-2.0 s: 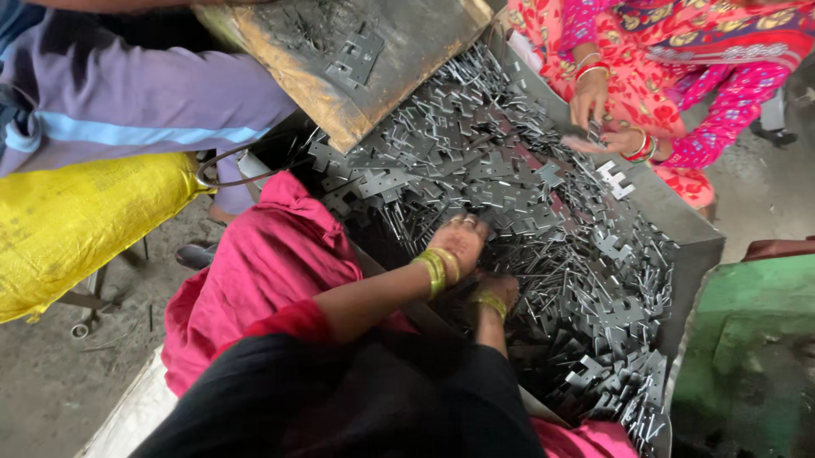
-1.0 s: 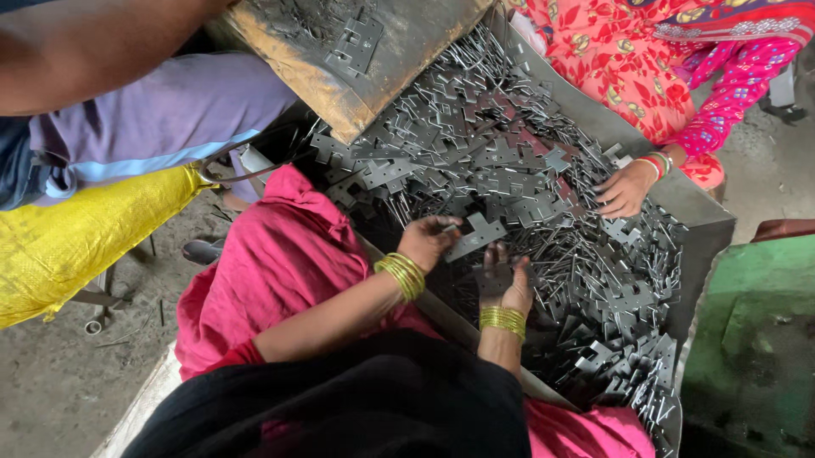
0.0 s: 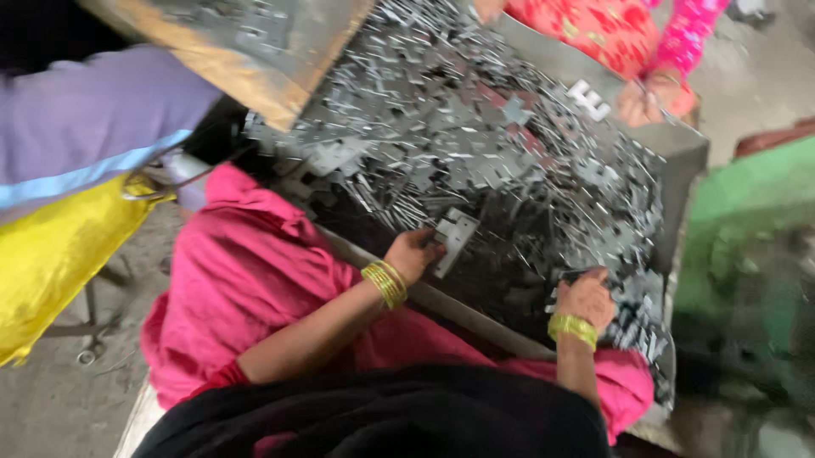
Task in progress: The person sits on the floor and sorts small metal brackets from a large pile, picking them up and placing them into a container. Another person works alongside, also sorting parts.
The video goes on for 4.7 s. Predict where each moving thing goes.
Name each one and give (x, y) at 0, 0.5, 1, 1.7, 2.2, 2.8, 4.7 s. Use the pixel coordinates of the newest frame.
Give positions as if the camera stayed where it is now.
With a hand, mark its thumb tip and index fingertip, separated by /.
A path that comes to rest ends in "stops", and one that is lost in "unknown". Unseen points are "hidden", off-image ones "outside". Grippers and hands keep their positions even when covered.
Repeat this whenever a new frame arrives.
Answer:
notched steel hinge leaf: (453, 240) (344, 86) (373, 194) outside outside hidden hidden
notched steel hinge leaf: (451, 238) (340, 83) (370, 190) outside outside hidden hidden
notched steel hinge leaf: hidden (452, 258) (493, 260) (471, 226) (541, 256) (488, 270) (501, 236)
left hand: (440, 247)/(439, 236) (339, 106)/(331, 88) (356, 211)/(356, 188) (330, 6)/outside (438, 197)/(438, 183) (487, 216)/(491, 202) (519, 453)/(548, 420)
right hand: (559, 279)/(590, 274) (449, 269)/(454, 247) (483, 252)/(491, 240) (460, 233)/(477, 234) (530, 242)/(537, 241) (516, 257)/(499, 257) (507, 243)/(506, 226)

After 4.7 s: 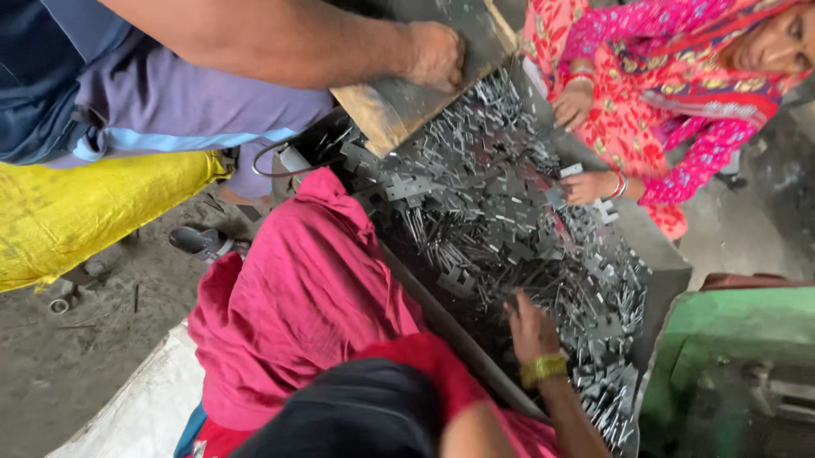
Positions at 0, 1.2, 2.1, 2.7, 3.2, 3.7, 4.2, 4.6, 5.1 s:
notched steel hinge leaf: (508, 300) (535, 379) (443, 306) (426, 190) hidden hidden hidden hidden hidden
notched steel hinge leaf: hidden outside (436, 298) (423, 187) hidden hidden hidden hidden hidden
notched steel hinge leaf: hidden hidden hidden hidden (532, 346) (451, 298) (475, 297) (469, 310) (436, 269)
notched steel hinge leaf: hidden hidden hidden hidden hidden hidden (425, 248) (463, 305) (435, 265)
left hand: outside outside (433, 315)/(441, 297) (419, 193)/(415, 180) (411, 132)/(413, 110) (437, 271)/(439, 260) (412, 256)/(411, 247) (447, 312)/(453, 294) (415, 280)/(425, 253)
right hand: (512, 308)/(514, 293) (531, 382)/(524, 366) (450, 308)/(446, 302) (508, 367)/(505, 352) (533, 343)/(534, 330) (458, 315)/(453, 304) (458, 298)/(463, 292) (492, 311)/(468, 296) (547, 369)/(546, 352)

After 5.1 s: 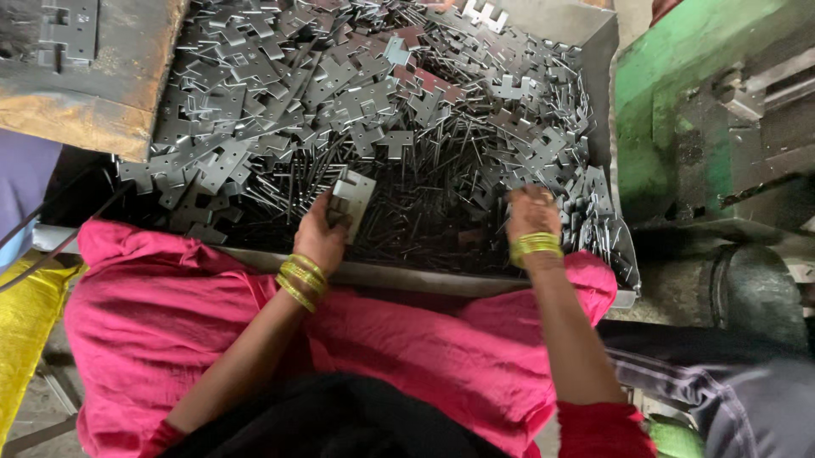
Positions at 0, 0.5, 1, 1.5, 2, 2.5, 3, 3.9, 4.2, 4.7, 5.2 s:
notched steel hinge leaf: (353, 202) (351, 218) (358, 216) (348, 206) (261, 172) (224, 140) (237, 175) (67, 37) stops
notched steel hinge leaf: (349, 200) (348, 216) (354, 213) (344, 204) (255, 172) (218, 139) (231, 174) (60, 38) stops
notched steel hinge leaf: hidden hidden hidden hidden (497, 242) (466, 248) (483, 176) (495, 176) (429, 205) (353, 200) (327, 210)
notched steel hinge leaf: hidden hidden hidden hidden hidden hidden hidden hidden (396, 105) (346, 199) (321, 208)
left hand: (341, 227)/(333, 195) (340, 237)/(328, 206) (348, 237)/(338, 201) (346, 226)/(337, 199) (272, 186)/(249, 164) (233, 164)/(225, 138) (246, 193)/(230, 165) (387, 121)/(386, 100) (383, 117)/(386, 99) (345, 215)/(348, 200) (315, 213)/(316, 196)
right hand: (521, 216)/(512, 201) (556, 261)/(536, 253) (552, 254)/(536, 248) (520, 255)/(508, 226) (504, 237)/(499, 224) (462, 250)/(473, 228) (483, 173)/(485, 155) (473, 162)/(480, 165) (448, 177)/(438, 174) (368, 188)/(363, 190) (415, 208)/(435, 197)

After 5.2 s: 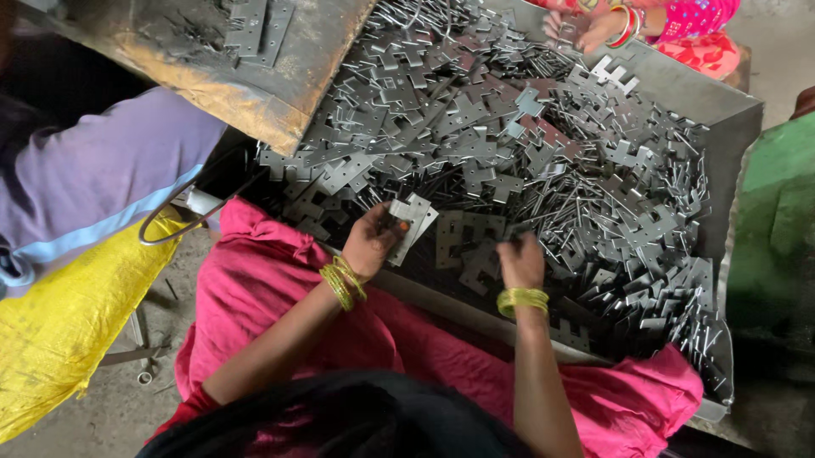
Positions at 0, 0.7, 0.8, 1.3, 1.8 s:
notched steel hinge leaf: (411, 226) (408, 199) (398, 141) (341, 72) outside
notched steel hinge leaf: (407, 223) (403, 196) (394, 139) (337, 71) outside
notched steel hinge leaf: (517, 234) (590, 228) (571, 242) (497, 271) (490, 268)
left hand: (403, 227)/(406, 210) (401, 199)/(396, 182) (391, 147)/(379, 123) (339, 23)/outside (486, 194)/(488, 176)
right hand: (493, 245)/(515, 238) (585, 217)/(587, 225) (588, 235)/(584, 226) (526, 258)/(515, 251) (516, 259)/(510, 248)

